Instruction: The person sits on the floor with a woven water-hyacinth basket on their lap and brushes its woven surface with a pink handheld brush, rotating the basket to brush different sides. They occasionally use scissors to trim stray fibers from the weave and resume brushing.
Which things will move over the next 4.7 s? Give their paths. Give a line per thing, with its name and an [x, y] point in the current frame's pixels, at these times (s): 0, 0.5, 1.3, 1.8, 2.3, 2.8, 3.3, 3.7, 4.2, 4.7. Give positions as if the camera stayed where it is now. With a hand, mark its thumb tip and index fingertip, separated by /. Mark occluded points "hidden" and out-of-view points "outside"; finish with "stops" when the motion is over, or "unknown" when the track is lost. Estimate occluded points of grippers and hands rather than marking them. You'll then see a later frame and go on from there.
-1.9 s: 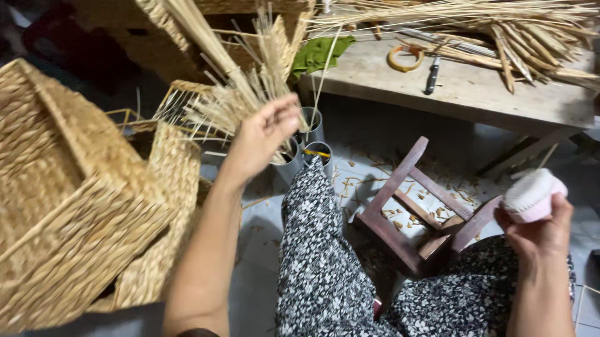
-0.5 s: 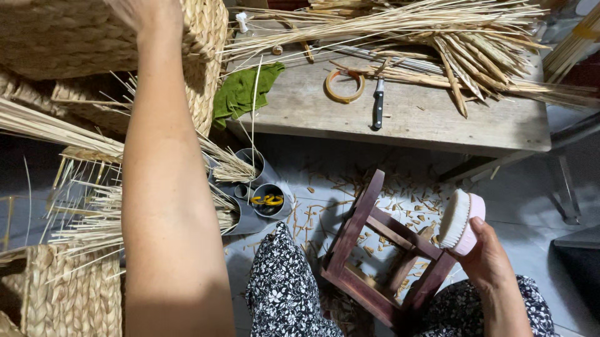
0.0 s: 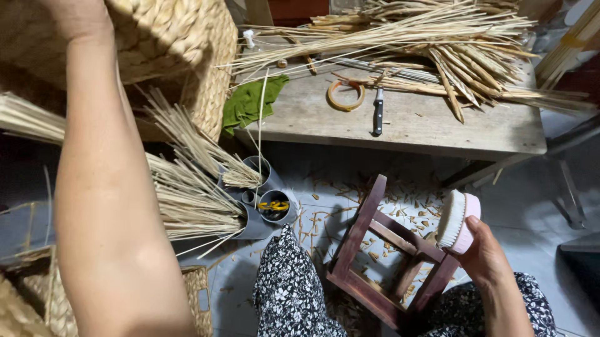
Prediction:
woven water-hyacinth basket: hidden [458, 192] outside outside outside outside outside outside outside outside
pink handheld brush: [458, 222] [506, 247] outside outside outside outside outside outside outside outside
right hand: [472, 218]/[455, 212] [530, 256]/[506, 228] outside outside outside outside outside outside outside outside

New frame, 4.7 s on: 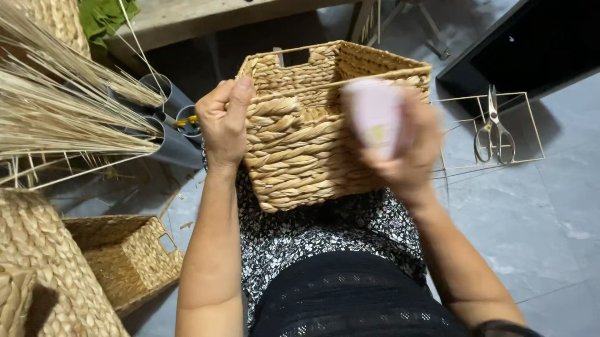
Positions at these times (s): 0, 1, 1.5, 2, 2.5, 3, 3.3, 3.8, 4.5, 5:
woven water-hyacinth basket: [331, 126] [337, 124] [338, 120] [350, 121] [345, 120] [346, 121] [345, 119] [343, 119] [345, 123] [339, 124]
pink handheld brush: [377, 119] [414, 124] [284, 186] [411, 140] [414, 141] [412, 142] [410, 141] [330, 169] [420, 145] [335, 166]
left hand: [247, 80]/[251, 104] [242, 80]/[262, 104] [239, 76]/[259, 96] [234, 145]/[230, 139] [270, 208]/[263, 205] [252, 202]/[254, 204] [236, 199]/[238, 204] [274, 197]/[252, 164] [309, 76]/[296, 75] [304, 79]/[290, 85]
right hand: [354, 150]/[403, 98] [382, 147]/[444, 109] [291, 207]/[308, 161] [382, 172]/[442, 128] [385, 170]/[446, 130] [382, 177]/[445, 133] [381, 174]/[443, 131] [314, 199]/[347, 152] [386, 171]/[445, 131] [332, 189]/[362, 142]

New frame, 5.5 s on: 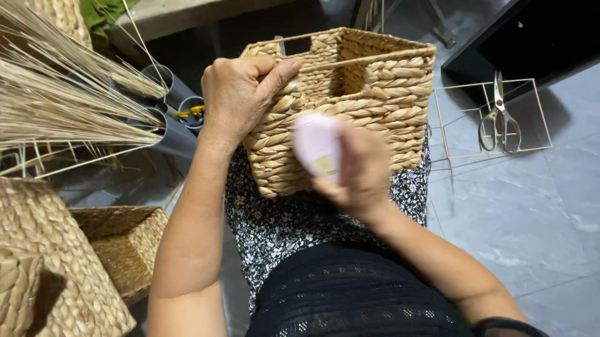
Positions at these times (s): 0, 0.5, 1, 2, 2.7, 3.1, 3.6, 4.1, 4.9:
woven water-hyacinth basket: [337, 108] [336, 111] [336, 109] [337, 109] [334, 109] [331, 118] [328, 111] [328, 111] [323, 103]
pink handheld brush: [321, 150] [434, 109] [276, 185] [349, 144] [263, 168] [455, 133] [327, 192] [300, 198] [265, 150]
left hand: [298, 61]/[284, 70] [303, 66]/[287, 79] [297, 64]/[285, 70] [298, 64]/[284, 73] [288, 66]/[271, 84] [284, 66]/[268, 69] [343, 199]/[331, 156] [329, 206]/[326, 195] [336, 143]/[333, 142]
right hand: [312, 175]/[348, 125] [394, 130]/[458, 90] [290, 209]/[291, 167] [341, 167]/[379, 119] [270, 195]/[282, 143] [418, 152]/[479, 118] [331, 232]/[353, 171] [495, 140]/[514, 121] [501, 124]/[519, 105]

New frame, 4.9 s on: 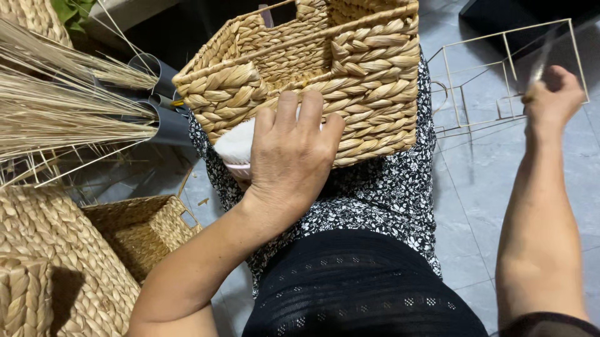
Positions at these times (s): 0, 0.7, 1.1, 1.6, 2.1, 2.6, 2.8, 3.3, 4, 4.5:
pink handheld brush: [246, 147] [245, 147] [244, 149] [245, 148] [264, 149] [146, 193] [172, 197] [226, 209] [248, 209] [248, 206]
metal scissors: [541, 67] [403, 145] [397, 139] [398, 138] [444, 120] [492, 112] [485, 113] [461, 121] [530, 73] [517, 71]
left hand: [326, 130]/[322, 129] [319, 128]/[316, 125] [320, 128]/[316, 124] [321, 127]/[317, 122] [283, 134]/[279, 130] [170, 170]/[159, 160] [195, 179]/[186, 171] [257, 197]/[252, 186] [273, 200]/[270, 185] [272, 197]/[268, 183]
right hand: [534, 79]/[557, 53] [419, 170]/[417, 133] [410, 153]/[402, 125] [405, 150]/[399, 123] [444, 140]/[452, 111] [474, 137]/[496, 113] [468, 134]/[489, 109] [452, 141]/[467, 116] [515, 96]/[542, 76] [508, 95]/[528, 71]

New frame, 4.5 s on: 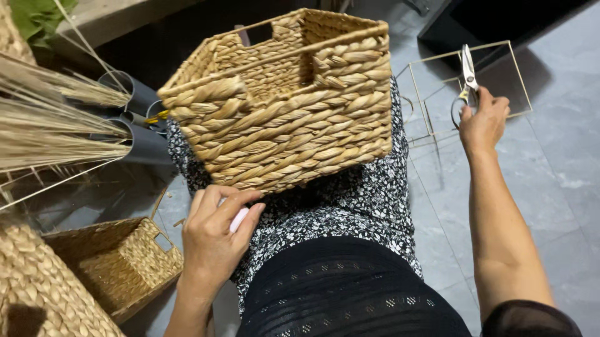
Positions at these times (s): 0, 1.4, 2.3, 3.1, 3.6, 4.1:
woven water-hyacinth basket: [286, 103] [286, 99] [284, 103] [293, 95] [284, 88] [291, 84]
pink handheld brush: [235, 217] [290, 143] [325, 101] [227, 160] [391, 88] [282, 141]
left hand: [259, 207]/[255, 194] [178, 106]/[171, 68] [176, 102]/[174, 74] [182, 96]/[183, 66] [180, 85]/[179, 55] [173, 72]/[168, 41]
right hand: [463, 109]/[477, 88] [280, 168]/[300, 116] [311, 128]/[356, 69] [239, 181]/[242, 125] [357, 124]/[415, 67] [284, 163]/[286, 114]

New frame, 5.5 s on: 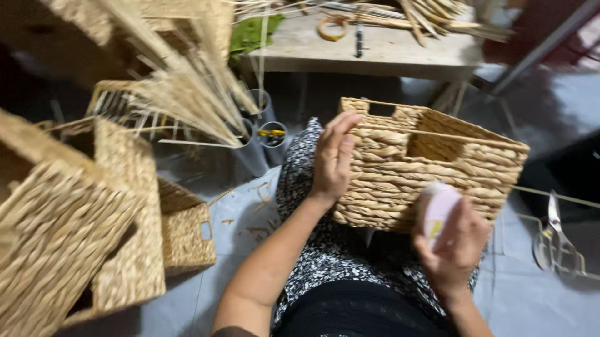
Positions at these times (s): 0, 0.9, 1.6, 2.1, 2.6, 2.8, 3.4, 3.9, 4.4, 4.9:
woven water-hyacinth basket: [424, 170] [426, 171] [422, 175] [411, 172] [426, 140] [436, 124] [436, 115] [382, 127] [374, 140] [376, 141]
pink handheld brush: [441, 215] [406, 214] [499, 229] [496, 236] [488, 197] [466, 190] [465, 181] [477, 183] [538, 177] [510, 159]
left hand: [349, 134]/[358, 117] [350, 133]/[357, 116] [387, 146]/[396, 124] [495, 160]/[476, 156] [493, 113]/[477, 112] [492, 96]/[479, 95] [483, 92]/[468, 95] [382, 83]/[377, 88] [252, 63]/[268, 98] [287, 72]/[307, 90]
right hand: [413, 231]/[467, 200] [392, 231]/[428, 198] [476, 237]/[540, 222] [500, 247]/[523, 222] [492, 202]/[507, 188] [459, 196]/[491, 179] [454, 187]/[489, 173] [473, 187]/[502, 176] [568, 187]/[539, 164] [528, 160]/[520, 150]

